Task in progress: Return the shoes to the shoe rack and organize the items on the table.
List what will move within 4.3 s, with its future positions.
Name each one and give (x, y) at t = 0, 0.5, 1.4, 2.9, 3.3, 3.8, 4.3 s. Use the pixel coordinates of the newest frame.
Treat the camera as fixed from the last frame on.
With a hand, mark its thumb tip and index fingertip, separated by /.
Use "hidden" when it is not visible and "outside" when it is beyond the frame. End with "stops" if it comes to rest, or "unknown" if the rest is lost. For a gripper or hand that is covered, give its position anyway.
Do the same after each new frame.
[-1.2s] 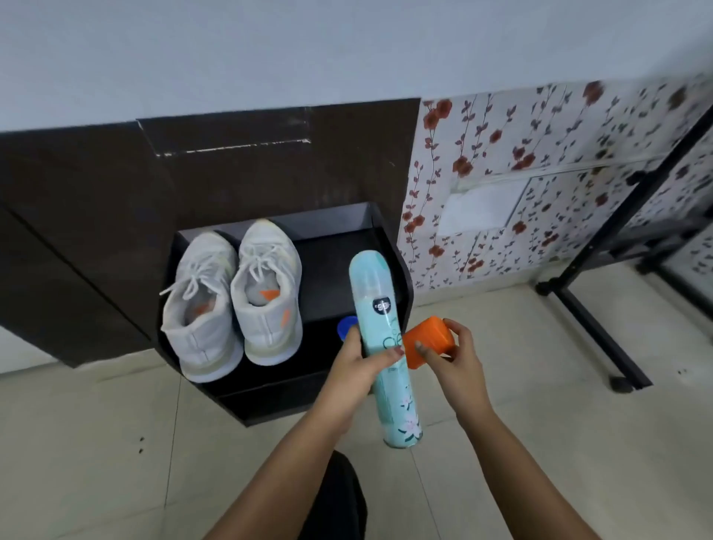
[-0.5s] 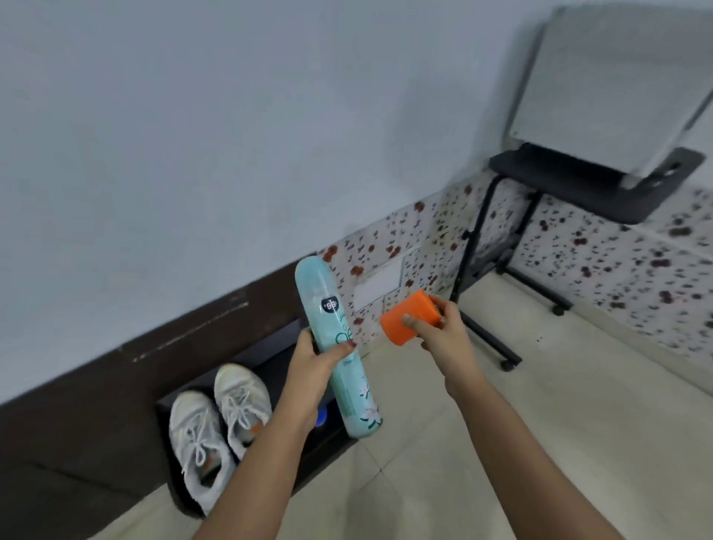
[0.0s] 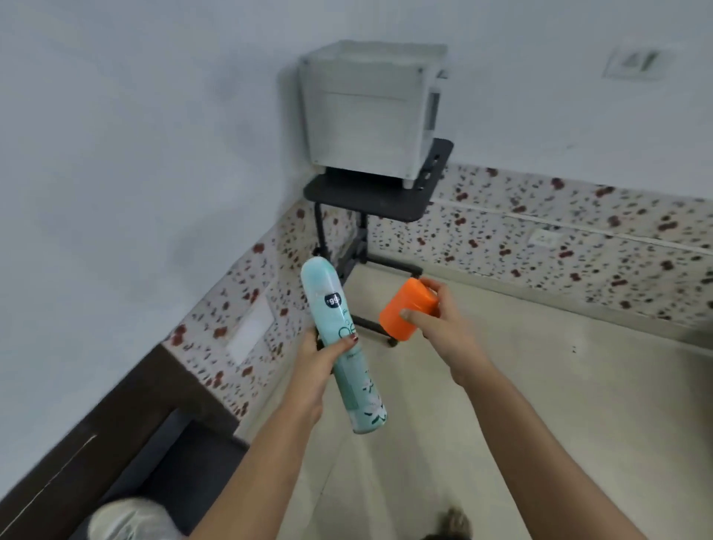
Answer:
teal air freshener spray can: (343, 345) (493, 232) (442, 148) (409, 136) (436, 119) (436, 119) hidden
small orange container: (407, 308) (529, 215) (461, 132) (417, 124) (426, 120) (426, 120) hidden
white storage box flap door: (441, 76) (441, 76) (441, 76) (441, 76) (441, 76) (443, 83) (480, 91)
left hand: (356, 337)/(343, 320) (508, 214)/(487, 214) (450, 139)/(438, 141) (420, 142)/(404, 134) (463, 90)/(460, 79) (456, 62)/(443, 62) (456, 76)/(440, 65)
right hand: (406, 312)/(417, 282) (521, 218)/(531, 198) (457, 138)/(460, 132) (421, 134)/(418, 134) (469, 81)/(464, 72) (459, 70)/(453, 78) (503, 84)/(505, 96)

